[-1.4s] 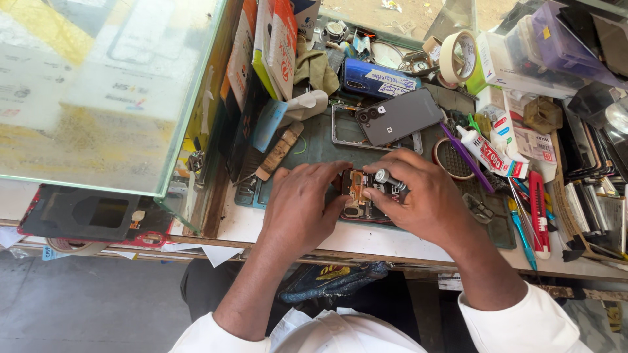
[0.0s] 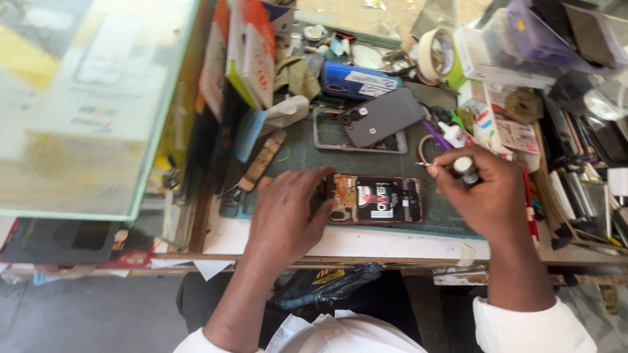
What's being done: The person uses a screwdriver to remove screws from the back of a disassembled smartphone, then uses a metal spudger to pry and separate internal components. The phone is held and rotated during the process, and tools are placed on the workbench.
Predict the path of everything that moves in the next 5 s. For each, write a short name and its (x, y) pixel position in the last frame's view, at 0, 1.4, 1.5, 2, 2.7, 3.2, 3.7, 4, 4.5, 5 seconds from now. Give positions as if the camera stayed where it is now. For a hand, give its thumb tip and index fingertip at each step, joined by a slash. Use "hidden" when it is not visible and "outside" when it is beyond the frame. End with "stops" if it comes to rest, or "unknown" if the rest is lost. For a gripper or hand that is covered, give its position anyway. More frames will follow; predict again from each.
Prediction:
opened red-framed smartphone with exposed battery: (374, 199) (391, 194) (391, 194) (389, 195) (379, 197) (375, 197) stops
gray precision screwdriver: (461, 170) (477, 163) (467, 164) (460, 161) (412, 199) (392, 214) (437, 222) (415, 217) (402, 233) (402, 226)
left hand: (328, 202)/(329, 167) (349, 196)/(346, 161) (350, 194)/(347, 159) (343, 196)/(343, 162) (337, 198)/(338, 164) (332, 199)/(333, 166) stops
right hand: (434, 171)/(436, 163) (460, 165)/(464, 163) (454, 167)/(457, 167) (446, 160)/(450, 167) (396, 205)/(397, 196) (381, 220)/(375, 208) (439, 217)/(414, 213) (400, 218)/(406, 204) (378, 234)/(382, 222) (379, 229)/(382, 220)

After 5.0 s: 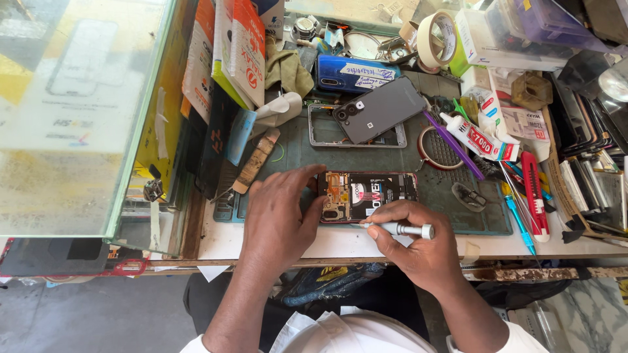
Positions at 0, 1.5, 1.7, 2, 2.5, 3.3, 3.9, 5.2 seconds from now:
opened red-framed smartphone with exposed battery: (367, 196) (372, 195) (371, 194) (369, 193) (370, 193) (379, 197) (384, 199) (391, 200)
gray precision screwdriver: (397, 229) (384, 255) (389, 251) (395, 238) (397, 233) (382, 264) (413, 279) (444, 256)
left hand: (320, 200)/(320, 167) (325, 199)/(323, 165) (325, 199)/(323, 165) (323, 198)/(321, 165) (323, 196)/(322, 164) (330, 200)/(329, 166) (337, 200)/(331, 167) (344, 208)/(340, 160)
right hand: (373, 233)/(376, 224) (360, 249)/(371, 240) (364, 245)/(376, 236) (369, 235)/(379, 228) (371, 234)/(383, 229) (361, 257)/(372, 254) (378, 268)/(392, 259) (439, 236)/(405, 240)

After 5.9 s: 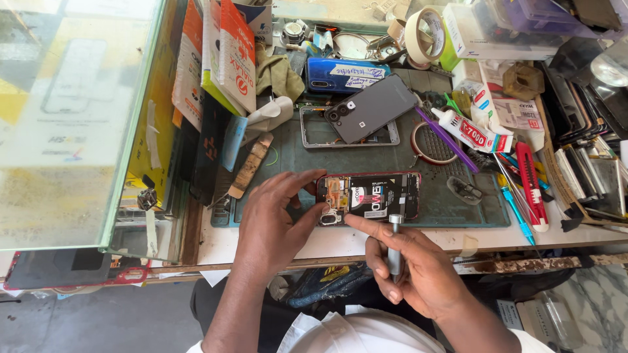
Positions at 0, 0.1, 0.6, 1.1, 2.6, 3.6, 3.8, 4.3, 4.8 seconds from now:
opened red-framed smartphone with exposed battery: (368, 196) (368, 197) (365, 198) (361, 200) (369, 198) (364, 198) (360, 199) (357, 203) (350, 205)
gray precision screwdriver: (394, 250) (395, 247) (390, 239) (398, 231) (430, 152) (393, 214) (374, 216) (370, 199) (352, 195)
left hand: (327, 209)/(321, 170) (325, 208)/(321, 170) (325, 209)/(318, 171) (320, 209)/(314, 173) (323, 206)/(318, 171) (321, 207)/(317, 171) (319, 209)/(315, 172) (318, 210)/(314, 174) (313, 211)/(308, 174)
right hand: (389, 228)/(351, 222) (388, 224)/(350, 221) (383, 216)/(349, 221) (379, 221)/(357, 212) (413, 156)/(422, 156) (369, 222)/(373, 214) (356, 224)/(363, 211) (350, 208)/(358, 195) (343, 204)/(344, 187)

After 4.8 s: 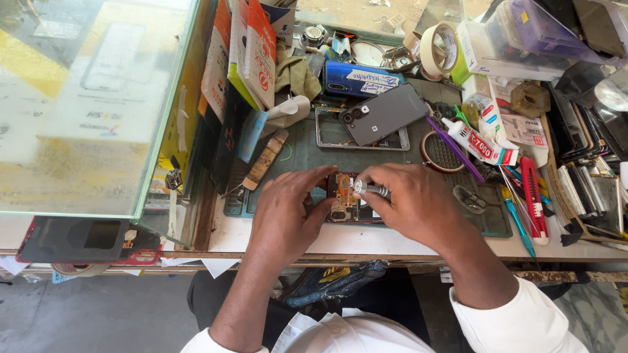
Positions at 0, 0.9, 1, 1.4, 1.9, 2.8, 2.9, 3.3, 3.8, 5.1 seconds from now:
opened red-framed smartphone with exposed battery: (370, 198) (377, 199) (378, 199) (382, 198) (383, 198) (381, 198) (382, 198) (385, 200) stops
gray precision screwdriver: (371, 189) (408, 196) (413, 199) (415, 212) (400, 226) (396, 220) (397, 219) (414, 201) (421, 193) (420, 184)
left hand: (334, 201)/(332, 166) (334, 198)/(334, 166) (333, 198)/(334, 167) (332, 196)/(337, 168) (329, 198)/(338, 168) (332, 203)/(336, 168) (332, 202)/(336, 168) (335, 205)/(340, 168) (335, 208)/(342, 165) (336, 202)/(328, 152)
right hand: (362, 197)/(363, 182) (390, 201)/(391, 187) (396, 204)/(395, 188) (400, 216)/(398, 202) (380, 229)/(385, 219) (375, 228)/(382, 211) (376, 227)/(382, 207) (396, 205)/(398, 197) (405, 193)/(399, 179) (405, 189)/(398, 164)

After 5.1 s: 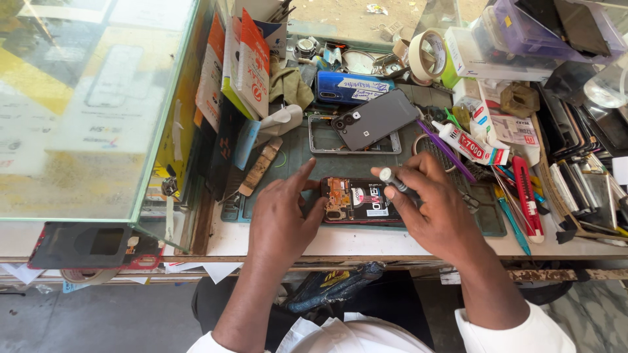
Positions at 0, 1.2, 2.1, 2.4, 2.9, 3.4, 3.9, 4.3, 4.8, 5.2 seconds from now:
opened red-framed smartphone with exposed battery: (368, 201) (357, 196) (356, 196) (357, 196) (354, 196) (358, 195) (358, 197) (361, 198) (361, 199) (373, 196)
gray precision screwdriver: (397, 183) (344, 148) (335, 148) (339, 145) (337, 146) (343, 146) (344, 148) (346, 150) (348, 150) (418, 130)
left hand: (321, 203)/(312, 156) (320, 196)/(315, 190) (319, 198)/(314, 191) (319, 198)/(315, 192) (320, 199)/(315, 191) (323, 197)/(319, 192) stops
right hand: (384, 189)/(377, 165) (325, 167)/(331, 126) (342, 158)/(325, 120) (341, 155)/(328, 118) (350, 156)/(329, 117) (357, 155)/(334, 116) (357, 158)/(333, 119) (351, 158)/(337, 123) (349, 163)/(347, 114) (413, 133)/(428, 102)

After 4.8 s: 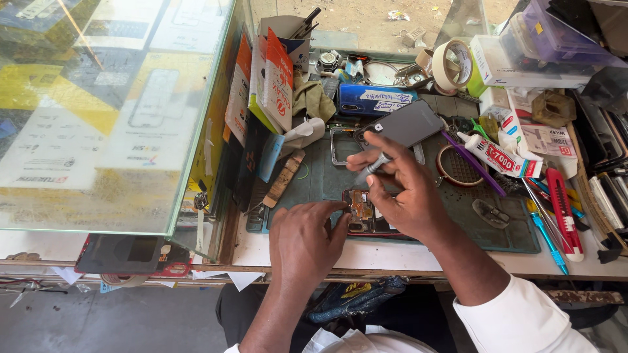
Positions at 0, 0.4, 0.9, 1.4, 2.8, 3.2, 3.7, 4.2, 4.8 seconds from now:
opened red-framed smartphone with exposed battery: (384, 216) (396, 213) (404, 211) (407, 211) (409, 212) (405, 213) (405, 216) (408, 219) (418, 217)
gray precision screwdriver: (371, 169) (441, 148) (512, 172) (506, 171) (534, 224) stops
left hand: (346, 216)/(342, 209) (350, 215)/(343, 206) (358, 215)/(352, 204) (360, 216)/(353, 205) (357, 206)/(351, 179) (352, 209)/(348, 190) (352, 220)/(348, 212) (354, 224)/(351, 217) (366, 219)/(361, 202)
right hand: (372, 180)/(370, 134) (437, 151)/(453, 120) (495, 174)/(527, 153) (490, 176)/(521, 154) (437, 239)/(437, 184) (424, 243)/(415, 176) (422, 238)/(413, 187) (429, 222)/(419, 188) (457, 219)/(444, 192)

